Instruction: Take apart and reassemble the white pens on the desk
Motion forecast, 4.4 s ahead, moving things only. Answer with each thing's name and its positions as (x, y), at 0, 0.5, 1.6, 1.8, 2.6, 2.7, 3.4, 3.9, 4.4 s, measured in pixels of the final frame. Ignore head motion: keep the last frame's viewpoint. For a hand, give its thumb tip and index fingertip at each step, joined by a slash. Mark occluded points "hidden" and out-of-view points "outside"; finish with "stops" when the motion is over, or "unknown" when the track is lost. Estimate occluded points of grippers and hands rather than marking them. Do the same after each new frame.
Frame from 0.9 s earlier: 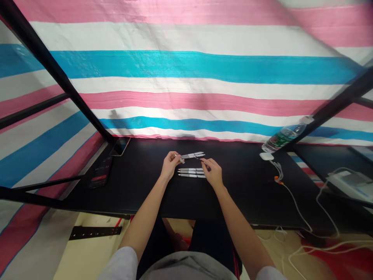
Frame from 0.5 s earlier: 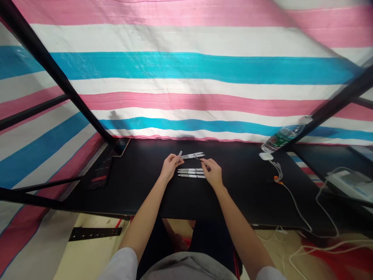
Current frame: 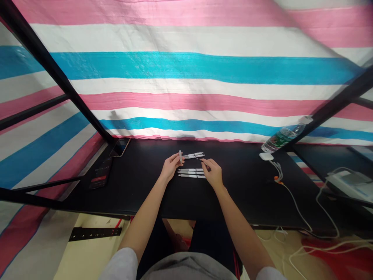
translucent grey pen grip section: (181, 157) (182, 158) (184, 159) stops
left hand: (181, 156)/(183, 154) (185, 161)/(183, 159) (186, 160)/(186, 159) (185, 159)/(185, 159) (188, 162)/(186, 161) (189, 163)/(187, 163) (188, 162)/(186, 162) (187, 162)/(186, 161) (184, 158)/(185, 160)

